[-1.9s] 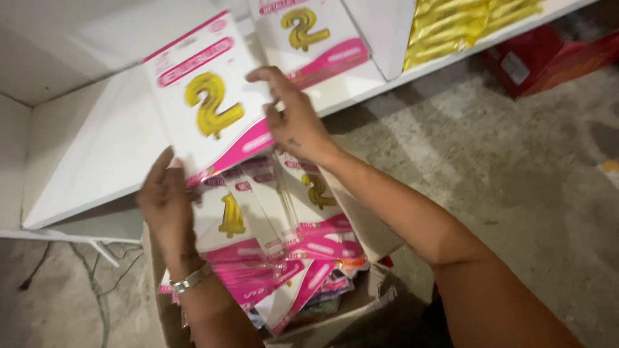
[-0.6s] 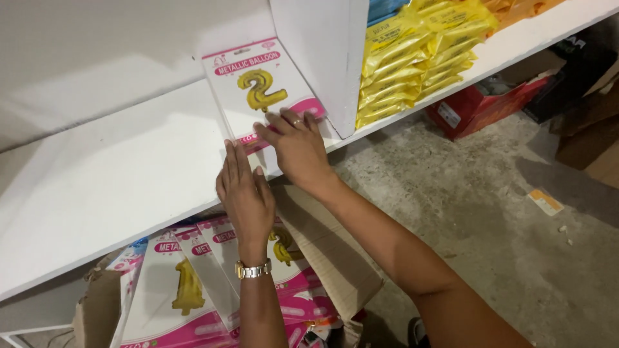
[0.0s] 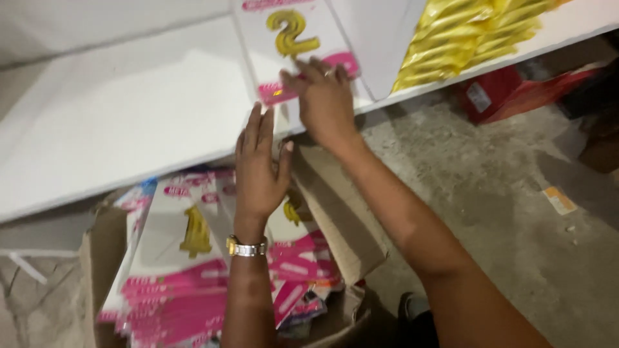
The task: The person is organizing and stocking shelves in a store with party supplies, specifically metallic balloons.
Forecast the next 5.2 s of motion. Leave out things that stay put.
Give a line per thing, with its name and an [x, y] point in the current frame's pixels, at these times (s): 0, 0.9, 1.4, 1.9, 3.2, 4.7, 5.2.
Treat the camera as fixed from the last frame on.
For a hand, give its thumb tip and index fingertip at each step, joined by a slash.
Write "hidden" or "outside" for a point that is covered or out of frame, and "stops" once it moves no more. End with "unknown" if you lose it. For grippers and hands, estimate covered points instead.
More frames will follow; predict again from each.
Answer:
gold number 2 balloon packet: [295, 213] [293, 214] [277, 227] [201, 255] [242, 119] [270, 38] [282, 55]
left hand: [283, 143]/[264, 109] [248, 219]/[246, 206] [264, 234]/[250, 222] [152, 257]/[161, 258] [196, 149]/[217, 139] [297, 135]/[266, 90] [265, 154]/[253, 115]
right hand: [307, 94]/[284, 75] [261, 212]/[278, 192] [233, 208]/[252, 200] [209, 209]/[223, 203] [289, 200]/[254, 131] [297, 86]/[280, 75] [294, 89]/[280, 81]

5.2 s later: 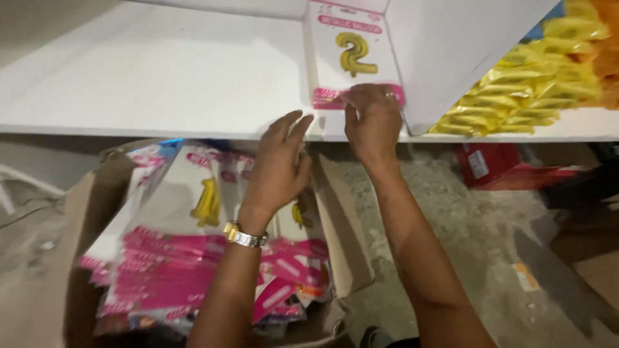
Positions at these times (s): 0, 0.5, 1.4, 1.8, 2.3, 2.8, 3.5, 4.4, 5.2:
gold number 2 balloon packet: [299, 215] [296, 220] [254, 221] [204, 240] [197, 166] [282, 113] [345, 80] [358, 53] [357, 59]
left hand: [305, 158]/[307, 118] [243, 208]/[248, 206] [225, 243]/[221, 237] [159, 253]/[145, 256] [120, 178]/[140, 174] [232, 136]/[227, 122] [311, 111]/[291, 81] [347, 143]/[347, 99] [258, 201]/[259, 185]
right hand: [350, 107]/[340, 95] [269, 216]/[280, 202] [217, 225]/[232, 230] [252, 164]/[255, 166] [268, 148]/[277, 111] [298, 215]/[285, 127] [350, 144]/[373, 125] [361, 105]/[355, 91] [283, 153]/[284, 142]

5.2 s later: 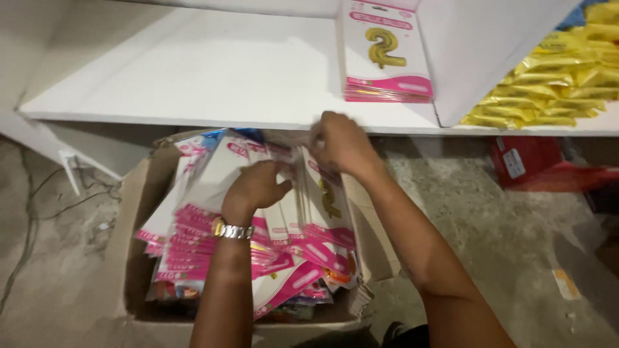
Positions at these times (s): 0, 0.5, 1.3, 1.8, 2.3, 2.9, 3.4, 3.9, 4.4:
gold number 2 balloon packet: [327, 200] [321, 210] [300, 206] [245, 205] [271, 160] [380, 92] [393, 55] [401, 46] [399, 34]
left hand: [291, 184]/[293, 170] [296, 195]/[289, 189] [266, 200]/[256, 207] [196, 164]/[201, 176] [201, 131]/[203, 152] [293, 95]/[307, 100] [358, 115]/[353, 86] [359, 104]/[354, 73] [346, 111]/[344, 84]
right hand: [316, 140]/[318, 130] [305, 199]/[318, 193] [281, 183]/[287, 196] [279, 226]/[260, 174] [317, 249]/[267, 150] [384, 168]/[385, 106] [386, 116]/[394, 87] [384, 103]/[376, 86] [375, 107]/[369, 90]

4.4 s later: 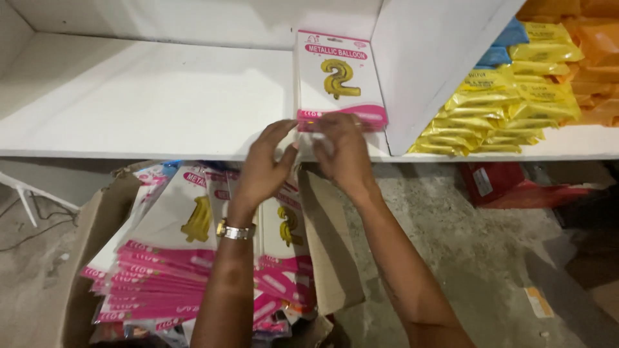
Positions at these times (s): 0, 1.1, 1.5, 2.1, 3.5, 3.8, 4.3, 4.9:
gold number 2 balloon packet: [288, 226] [288, 226] [292, 229] [251, 239] [331, 108] [335, 94] [331, 82] [340, 77]
left hand: [296, 145]/[292, 118] [255, 198]/[252, 200] [256, 199]/[248, 204] [249, 196]/[242, 214] [299, 139]/[269, 106] [308, 139]/[307, 114] [322, 146]/[303, 108] [331, 152]/[306, 109]
right hand: [324, 139]/[317, 123] [272, 211]/[286, 209] [271, 217]/[294, 212] [242, 235]/[252, 230] [360, 153]/[380, 141] [351, 158]/[371, 123] [344, 126]/[338, 117] [351, 113]/[345, 103]

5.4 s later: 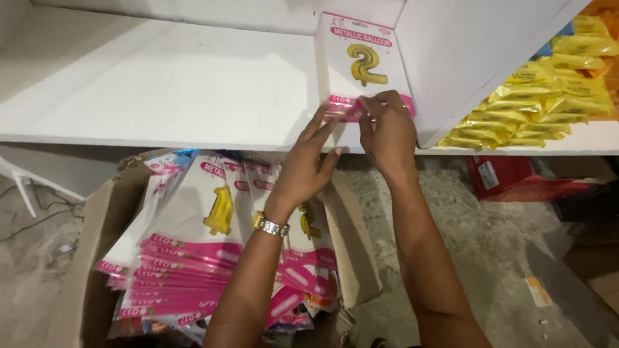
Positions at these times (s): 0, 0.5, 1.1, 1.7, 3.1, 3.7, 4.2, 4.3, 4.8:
gold number 2 balloon packet: [309, 222] [309, 222] [306, 226] [264, 233] [366, 80] [369, 69] stops
left hand: [339, 150]/[336, 116] [280, 173]/[274, 174] [272, 188]/[268, 183] [234, 192]/[235, 194] [336, 138]/[315, 98] [347, 144]/[328, 97] [332, 151]/[327, 109] [320, 150]/[324, 123] [268, 187]/[264, 188]
right hand: [368, 116]/[360, 98] [289, 213]/[300, 200] [276, 219]/[304, 216] [250, 233]/[253, 227] [364, 151]/[367, 115] [364, 115]/[357, 100] [359, 118]/[355, 100] [348, 123]/[345, 110] [283, 208]/[295, 202]

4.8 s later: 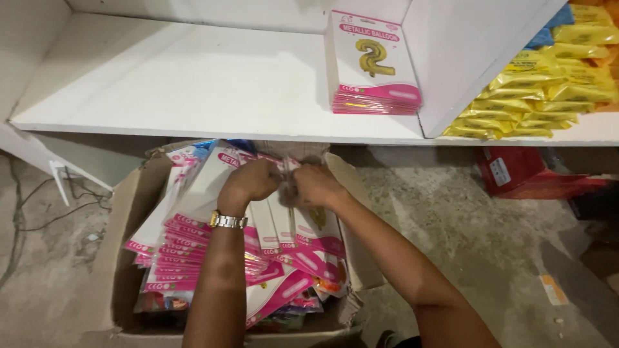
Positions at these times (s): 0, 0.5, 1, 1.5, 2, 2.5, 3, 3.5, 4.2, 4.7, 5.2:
gold number 3 balloon packet: [317, 214] [317, 214] [317, 213] [319, 211] [294, 204] [230, 146] [232, 118] [331, 70] [366, 62] [371, 61] [376, 65]
left hand: [277, 180]/[273, 181] [279, 181]/[273, 186] [284, 182]/[272, 186] [292, 218]/[288, 200] [269, 196]/[264, 189] [268, 156]/[236, 193] [192, 109]/[204, 114] [300, 119]/[270, 80] [343, 128]/[331, 89] [347, 137]/[333, 92] [286, 148]/[293, 136]
right hand: [291, 200]/[303, 196] [305, 197]/[301, 177] [287, 199]/[302, 193] [297, 200]/[312, 197] [285, 199]/[294, 186] [272, 184]/[274, 166] [281, 186]/[254, 158] [350, 117]/[336, 102] [371, 114]/[368, 88] [375, 101]/[369, 83] [306, 156]/[308, 149]

